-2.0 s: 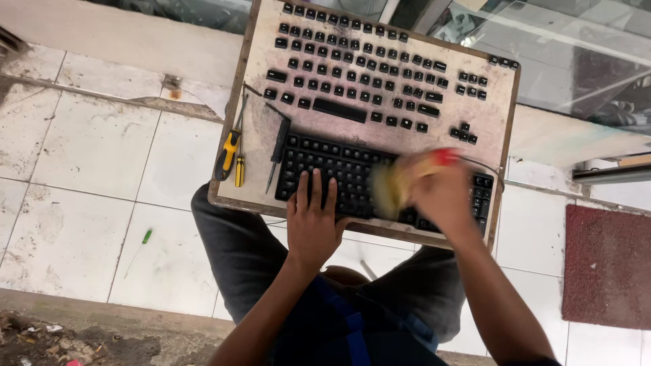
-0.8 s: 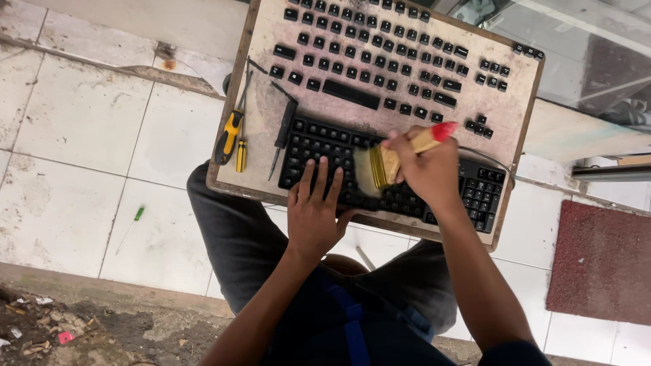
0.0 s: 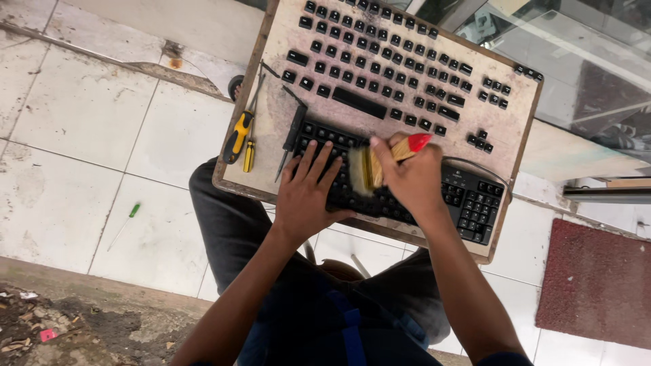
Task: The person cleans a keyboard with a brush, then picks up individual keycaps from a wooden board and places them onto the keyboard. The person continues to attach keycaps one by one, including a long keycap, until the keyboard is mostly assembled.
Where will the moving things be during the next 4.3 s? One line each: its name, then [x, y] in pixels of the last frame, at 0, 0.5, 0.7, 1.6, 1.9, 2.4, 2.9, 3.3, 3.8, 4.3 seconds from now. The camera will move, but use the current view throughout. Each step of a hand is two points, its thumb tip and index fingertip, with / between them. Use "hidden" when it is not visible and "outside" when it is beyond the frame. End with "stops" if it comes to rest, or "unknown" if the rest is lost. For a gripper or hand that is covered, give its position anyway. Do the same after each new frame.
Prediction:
wooden paintbrush with red tip: [387, 160] [366, 179] [366, 178] [423, 191] [441, 204] [455, 205] [447, 199] [434, 198] [424, 194] [399, 200]
black-handled screwdriver: [292, 137] [292, 137] [292, 137] [292, 137] [292, 137] [292, 137] [292, 137] [292, 137] [292, 137] [296, 115]
left hand: [356, 214]/[340, 158] [348, 199]/[334, 145] [349, 204]/[333, 145] [359, 216]/[338, 150] [360, 215]/[340, 156] [390, 218]/[394, 192] [395, 219]/[394, 195] [362, 193]/[366, 178] [262, 149]/[235, 116] [299, 135]/[297, 124]
right hand: [375, 142]/[386, 163] [349, 169]/[366, 186] [348, 164]/[363, 179] [406, 174]/[420, 207] [424, 190]/[434, 219] [438, 193]/[446, 214] [434, 182]/[432, 202] [450, 184]/[433, 194] [435, 199]/[440, 201] [438, 202]/[434, 200]

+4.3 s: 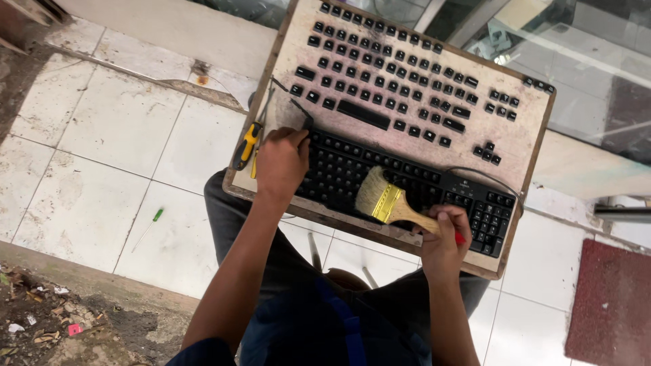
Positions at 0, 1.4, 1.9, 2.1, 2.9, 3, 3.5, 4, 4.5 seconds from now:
wooden paintbrush with red tip: [403, 209] [395, 218] [339, 183] [287, 144] [291, 157] [292, 156] [289, 160] stops
black-handled screwdriver: [306, 126] [287, 140] stops
left hand: [309, 144]/[307, 134] [372, 199]/[381, 171] [340, 198]/[330, 179] [296, 160]/[274, 139] [295, 178]/[284, 148] [295, 180]/[286, 144] [427, 203]/[439, 191] [452, 203]/[460, 189] [453, 200]/[459, 192]
right hand: [443, 213]/[440, 211] [405, 229]/[413, 218] [399, 231]/[416, 216] [406, 227]/[414, 213] [412, 226]/[416, 214] [413, 228]/[418, 216] [515, 133]/[525, 120] [501, 103]/[502, 90] [493, 106]/[494, 94]

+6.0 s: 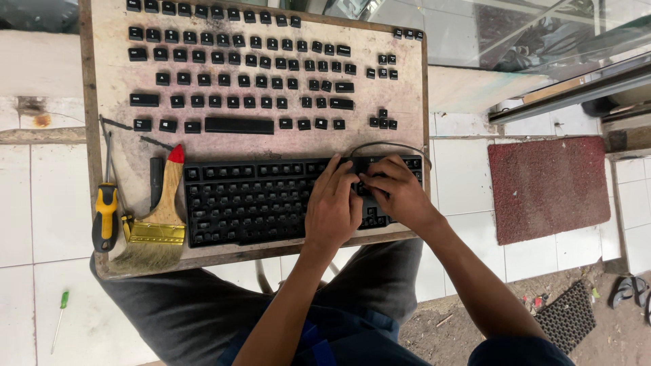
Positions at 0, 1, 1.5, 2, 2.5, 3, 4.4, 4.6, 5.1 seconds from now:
small black keycap: [381, 59] [381, 59] [386, 81] [369, 183] [373, 181] [373, 177] hidden hidden hidden
small black keycap: [392, 59] [392, 59] [392, 59] [392, 59] [392, 59] [392, 59] [380, 177] stops
right hand: [368, 181]/[363, 180] [387, 64]/[380, 49] [385, 86]/[384, 75] [376, 186]/[369, 177] [375, 179]/[372, 179] [408, 77]/[403, 56] [385, 182]/[381, 170] [382, 181]/[377, 174] [379, 83]/[375, 62]

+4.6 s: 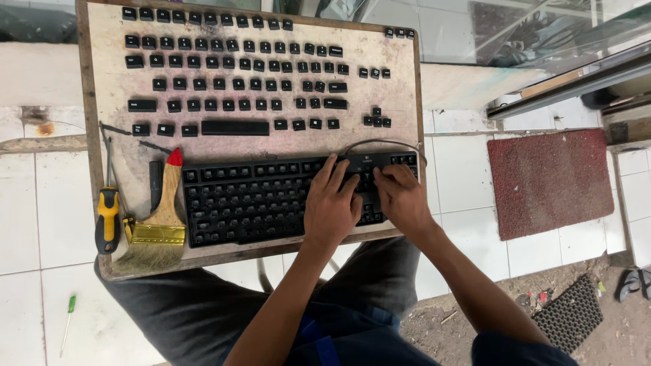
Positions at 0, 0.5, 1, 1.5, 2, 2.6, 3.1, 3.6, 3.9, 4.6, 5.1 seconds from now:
small black keycap: [363, 72] [363, 72] [363, 101] [360, 185] [358, 183] [364, 188] hidden hidden hidden hidden hidden
small black keycap: [375, 73] [375, 73] [375, 73] [375, 73] [375, 73] [375, 73] [372, 77] [368, 187] stops
right hand: [378, 178]/[373, 172] [372, 83]/[366, 62] [366, 107]/[360, 100] [366, 183]/[360, 181] [364, 177]/[361, 176] [364, 184]/[369, 183] [371, 82]/[365, 73] [370, 193]/[364, 188] [376, 187]/[367, 183] [370, 190]/[369, 190] [373, 190]/[369, 185]

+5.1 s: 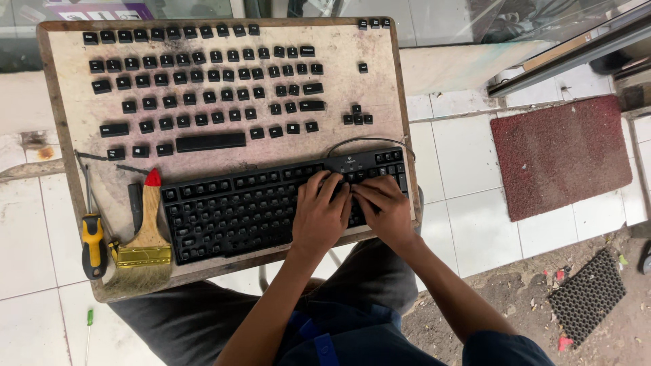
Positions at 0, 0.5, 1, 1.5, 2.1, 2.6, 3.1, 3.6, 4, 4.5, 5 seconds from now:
small black keycap: [362, 67] [362, 67] [370, 70] [363, 187] [362, 190] [364, 190] hidden hidden hidden hidden hidden
black arrow keycap: [348, 119] [348, 119] [348, 119] [348, 119] [348, 119] [348, 119] [347, 117] [334, 172] [330, 157] [337, 174] [356, 215]
left hand: [349, 196]/[348, 188] [352, 201]/[355, 185] [353, 206]/[357, 187] [349, 204]/[352, 188] [349, 205]/[355, 186] [351, 205]/[361, 184] [349, 206]/[357, 188] [318, 191]/[326, 174] [315, 192]/[325, 181] [337, 191]/[330, 170] [349, 227]/[346, 219]
right hand: [358, 191]/[352, 187] [363, 202]/[352, 199] [361, 69]/[357, 66] [365, 186]/[364, 181] [365, 187]/[364, 184] [359, 193]/[358, 190] [351, 121]/[347, 108] [350, 176]/[342, 168] [334, 151]/[329, 146] [343, 170]/[342, 165] [362, 210]/[362, 202]

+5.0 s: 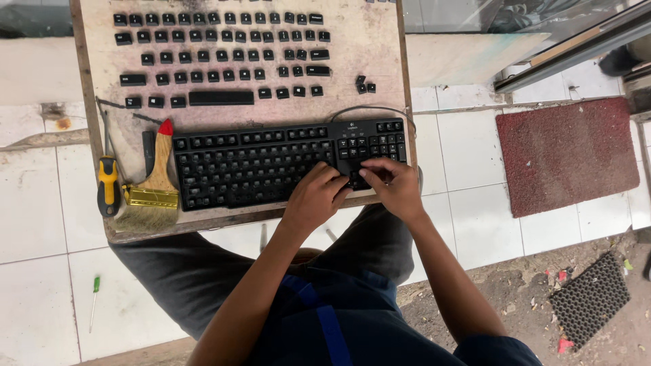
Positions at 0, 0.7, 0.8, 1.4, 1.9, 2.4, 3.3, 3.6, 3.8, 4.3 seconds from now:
black arrow keycap: [360, 80] [360, 80] [360, 80] [360, 80] [360, 80] [360, 80] [353, 73] [369, 151] [366, 176] [362, 175]
left hand: [350, 188]/[347, 180] [347, 194]/[343, 185] [348, 194]/[344, 186] [351, 187]/[349, 183] [353, 189]/[350, 182] [351, 191]/[349, 188] [351, 187]/[351, 179] [350, 182]/[349, 168] [354, 183]/[352, 167] [361, 182]/[358, 173]
right hand: [362, 172]/[363, 164] [351, 184]/[353, 180] [351, 185]/[354, 180] [370, 177]/[370, 169] [387, 165]/[392, 160] [354, 186]/[367, 184] [349, 71]/[350, 68] [371, 153]/[367, 145] [371, 177]/[371, 172] [363, 175]/[367, 172]

